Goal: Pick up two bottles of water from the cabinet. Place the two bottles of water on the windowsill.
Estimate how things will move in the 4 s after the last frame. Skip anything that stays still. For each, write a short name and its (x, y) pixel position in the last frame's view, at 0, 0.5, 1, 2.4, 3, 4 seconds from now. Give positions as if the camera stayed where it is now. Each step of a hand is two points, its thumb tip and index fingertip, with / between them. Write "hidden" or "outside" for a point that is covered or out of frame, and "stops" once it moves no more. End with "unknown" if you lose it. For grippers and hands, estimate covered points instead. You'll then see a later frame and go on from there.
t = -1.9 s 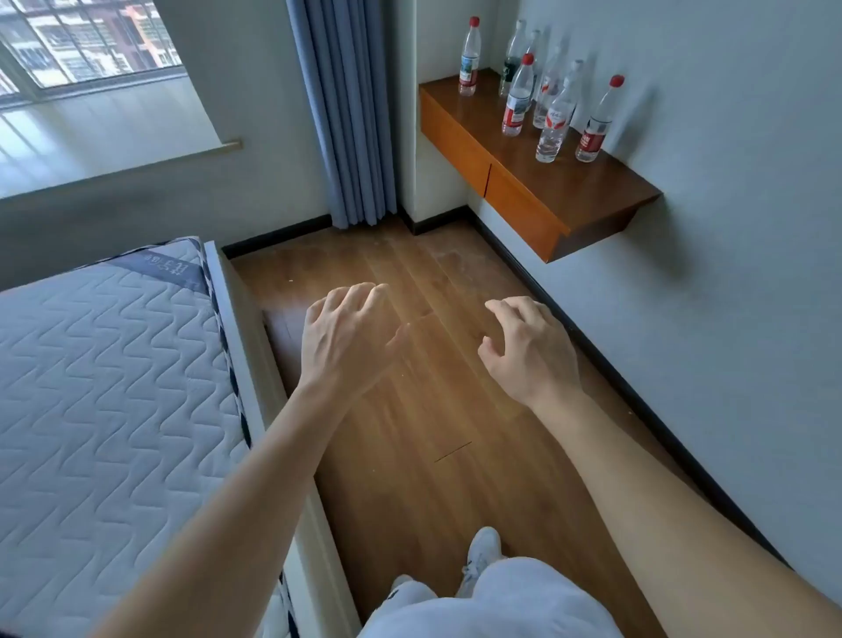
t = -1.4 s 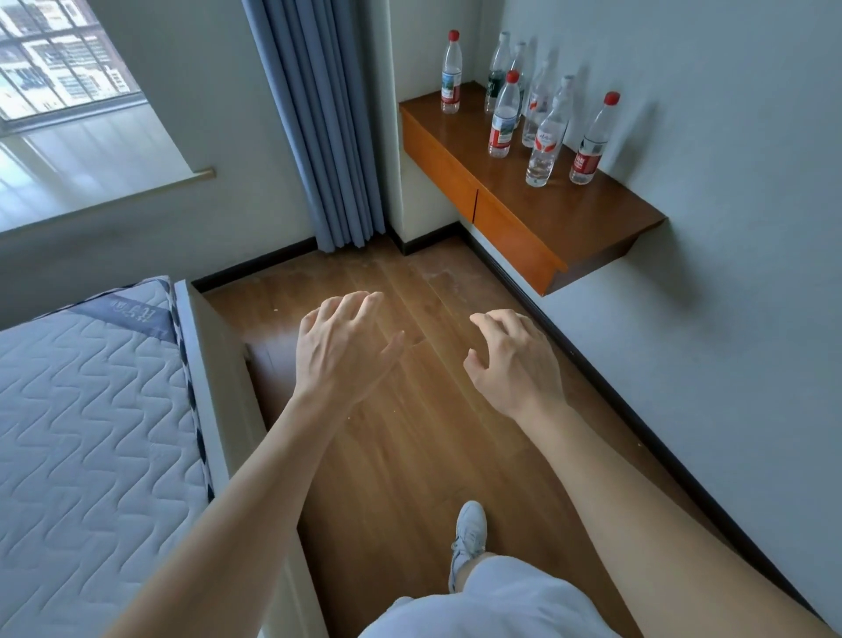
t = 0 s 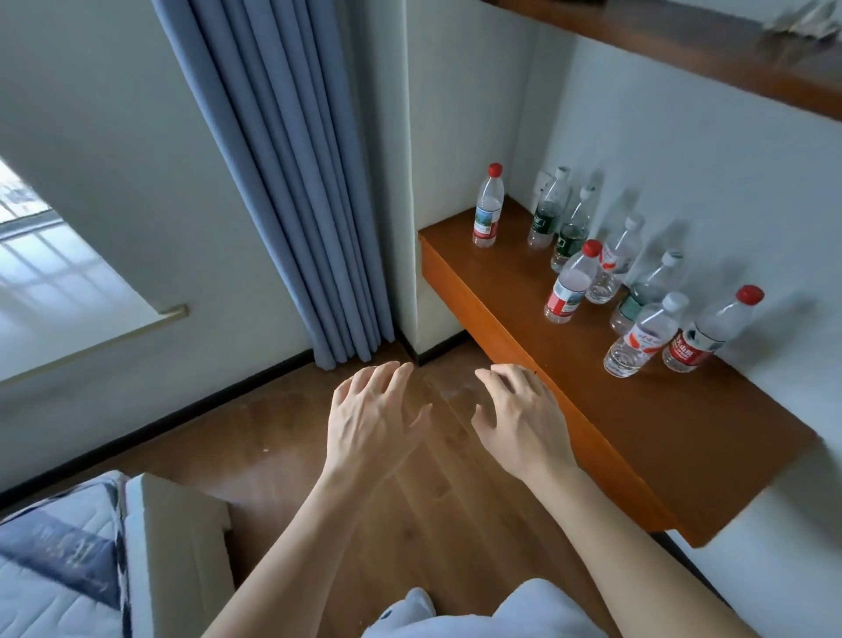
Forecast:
red-capped water bottle with red picture label: (572, 285) (572, 285) (572, 285) (595, 256) (589, 216) (306, 279)
white-capped water bottle with red and white label: (645, 337) (645, 337) (645, 337) (675, 295) (660, 253) (384, 242)
left hand: (426, 407)/(404, 368) (507, 317)/(495, 293) (554, 295)/(545, 271) (620, 259)/(607, 231) (623, 209)/(604, 193) (334, 254)/(301, 255)
right hand: (479, 411)/(483, 379) (554, 347)/(566, 323) (631, 360)/(652, 353) (665, 259)/(673, 301) (634, 239)/(681, 230) (363, 255)/(370, 232)

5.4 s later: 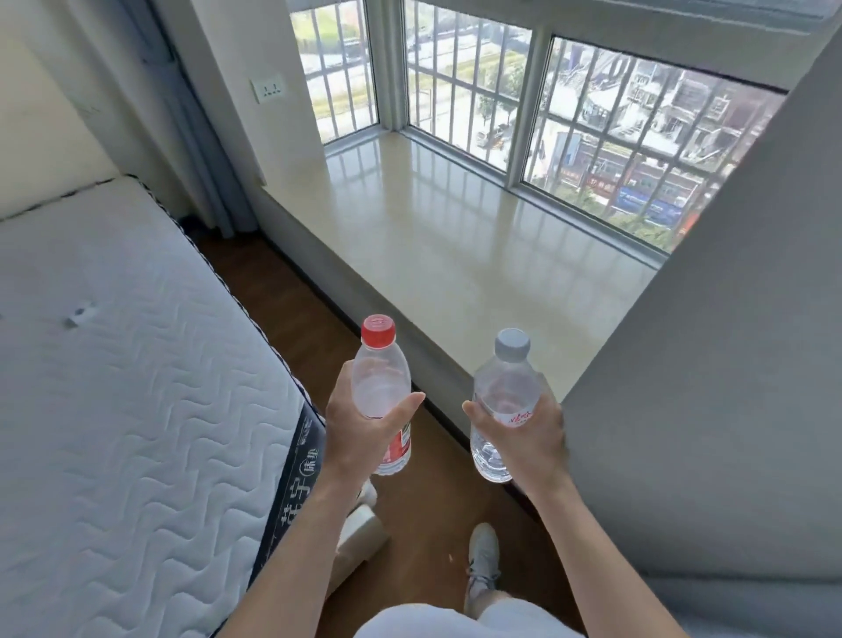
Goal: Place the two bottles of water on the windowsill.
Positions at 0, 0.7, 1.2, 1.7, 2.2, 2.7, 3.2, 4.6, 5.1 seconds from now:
red-capped water bottle with red picture label: (383, 396) (352, 244) (222, 162) (160, 108) (167, 71) (201, 34) (275, 34) (349, 138) (348, 141)
white-capped water bottle with red and white label: (504, 405) (427, 249) (304, 178) (243, 132) (226, 94) (246, 67) (299, 50) (360, 139) (361, 142)
left hand: (421, 398)/(379, 359) (376, 267)/(336, 254) (259, 192)/(222, 183) (201, 146)/(170, 129) (200, 106)/(174, 91) (227, 68)/(210, 57) (295, 63)/(289, 54) (355, 156)/(357, 147) (352, 159)/(355, 151)
right hand: (464, 409)/(502, 381) (404, 267)/(416, 251) (288, 197)/(301, 184) (231, 146)/(245, 141) (216, 109)/(226, 102) (241, 88)/(249, 77) (296, 73)/(313, 74) (358, 155)/(374, 160) (358, 159)/(373, 163)

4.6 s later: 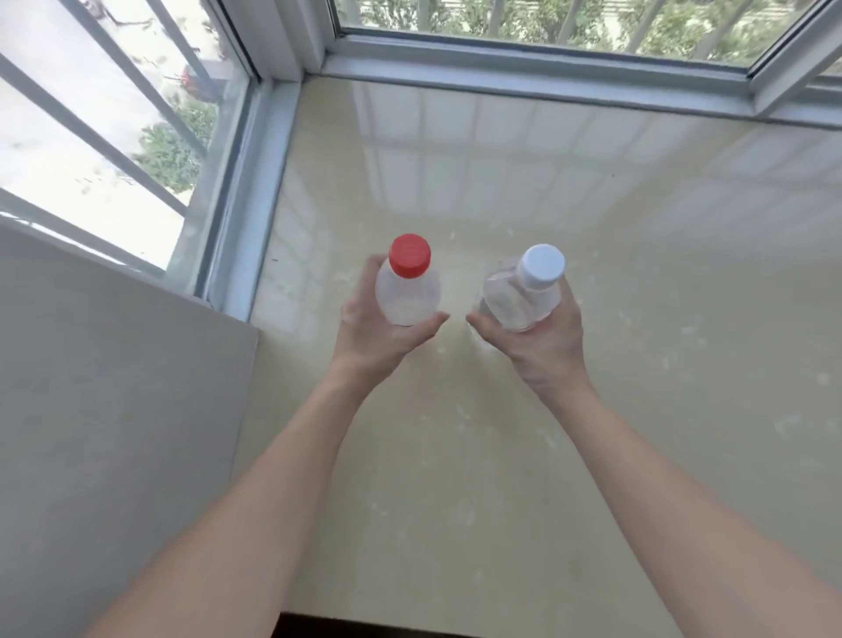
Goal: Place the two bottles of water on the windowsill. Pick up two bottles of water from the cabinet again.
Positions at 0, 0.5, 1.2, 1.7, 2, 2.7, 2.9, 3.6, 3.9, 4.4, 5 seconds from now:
red-capped water bottle with red picture label: (408, 287) (403, 295) (413, 320) (413, 320) (413, 320) (413, 320) (413, 320) hidden hidden hidden hidden
white-capped water bottle with red and white label: (518, 295) (517, 298) (540, 318) (540, 318) (540, 318) (540, 318) (540, 318) hidden hidden hidden hidden
left hand: (445, 316)/(405, 269) (438, 329)/(399, 282) (351, 334)/(316, 248) unknown
right hand: (471, 316)/(508, 281) (470, 325)/(500, 288) (573, 349)/(576, 265) outside unknown

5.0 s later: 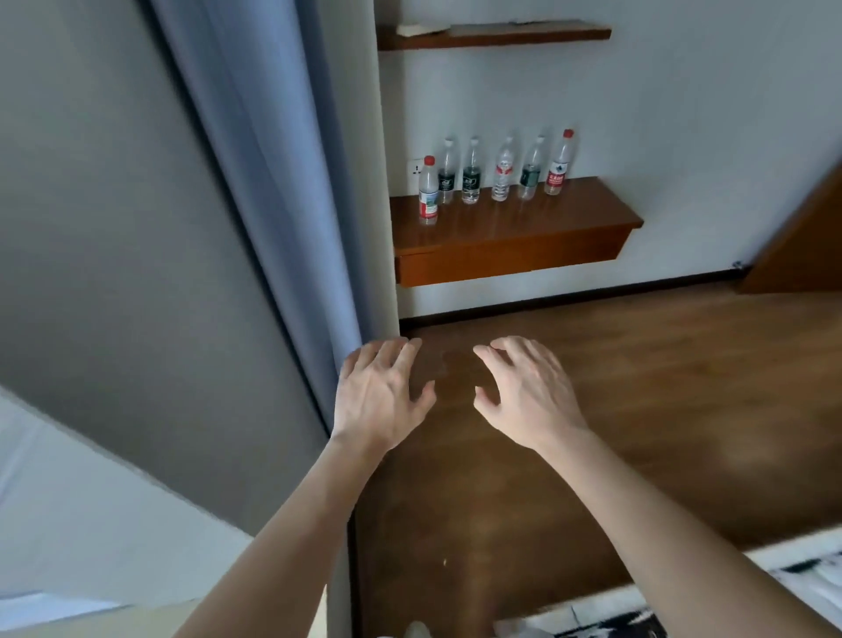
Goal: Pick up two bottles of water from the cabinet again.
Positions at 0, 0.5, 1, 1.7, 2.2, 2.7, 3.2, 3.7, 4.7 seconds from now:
water bottle with white-green cap and green label: (531, 168) (531, 168) (531, 168) (531, 168) (531, 168) (531, 168) (531, 168) (540, 153) (531, 126)
red-capped water bottle with red and white label: (559, 164) (559, 164) (559, 164) (559, 164) (559, 164) (559, 164) (561, 164) (565, 150) (547, 130)
left hand: (429, 382)/(411, 348) (496, 291)/(485, 263) (580, 210)/(570, 193) (588, 163)/(580, 149) (560, 156)/(548, 148) (550, 167)/(530, 162) (547, 165)/(519, 165) (554, 150)/(533, 148) (544, 118)/(521, 117)
right hand: (481, 394)/(485, 354) (523, 306)/(533, 277) (601, 228)/(610, 207) (603, 175)/(609, 163) (585, 159)/(588, 149) (580, 164)/(581, 156) (555, 164)/(559, 158) (559, 152)/(566, 141) (541, 133)/(540, 121)

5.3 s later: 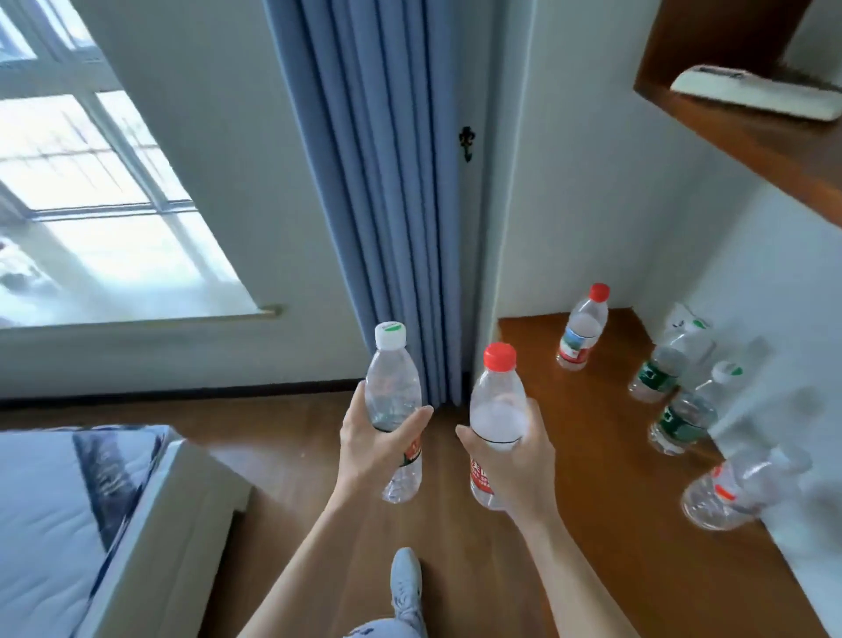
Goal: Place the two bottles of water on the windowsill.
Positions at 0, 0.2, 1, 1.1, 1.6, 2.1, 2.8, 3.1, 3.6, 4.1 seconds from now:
water bottle with white-green cap and green label: (395, 410) (295, 435) (92, 354) (74, 335) (39, 298) (6, 235) outside outside outside outside
red-capped water bottle with red and white label: (497, 425) (405, 419) (196, 333) (176, 316) (122, 281) (65, 220) outside outside outside outside
left hand: (430, 414)/(402, 392) (335, 425)/(301, 417) (127, 341)/(96, 342) (108, 323)/(78, 325) (72, 290)/(42, 292) (36, 233)/(1, 231) outside outside outside outside
right hand: (458, 431)/(496, 398) (369, 440)/(402, 401) (167, 353)/(195, 323) (148, 335)/(176, 307) (100, 301)/(121, 272) (50, 236)/(66, 220) outside outside outside outside

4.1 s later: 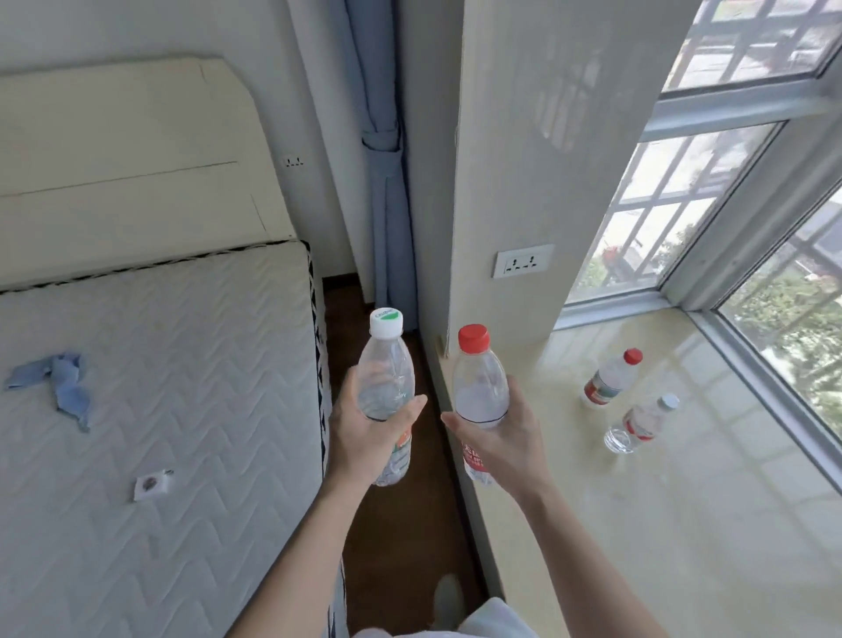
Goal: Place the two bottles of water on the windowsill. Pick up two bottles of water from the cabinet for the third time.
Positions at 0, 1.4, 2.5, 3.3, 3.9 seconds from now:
water bottle with white-green cap and green label: (387, 396) (598, 344) (574, 381) stops
red-capped water bottle with red and white label: (479, 403) (633, 433) (602, 444) (595, 441) (595, 441)
left hand: (423, 401)/(386, 373) (592, 384)/(592, 363) (564, 413)/(571, 390) (533, 389)/(548, 368) (638, 319)/(651, 295)
right hand: (443, 417)/(476, 383) (593, 417)/(626, 437) (570, 436)/(598, 446) (583, 488)/(612, 476) (709, 413)/(743, 389)

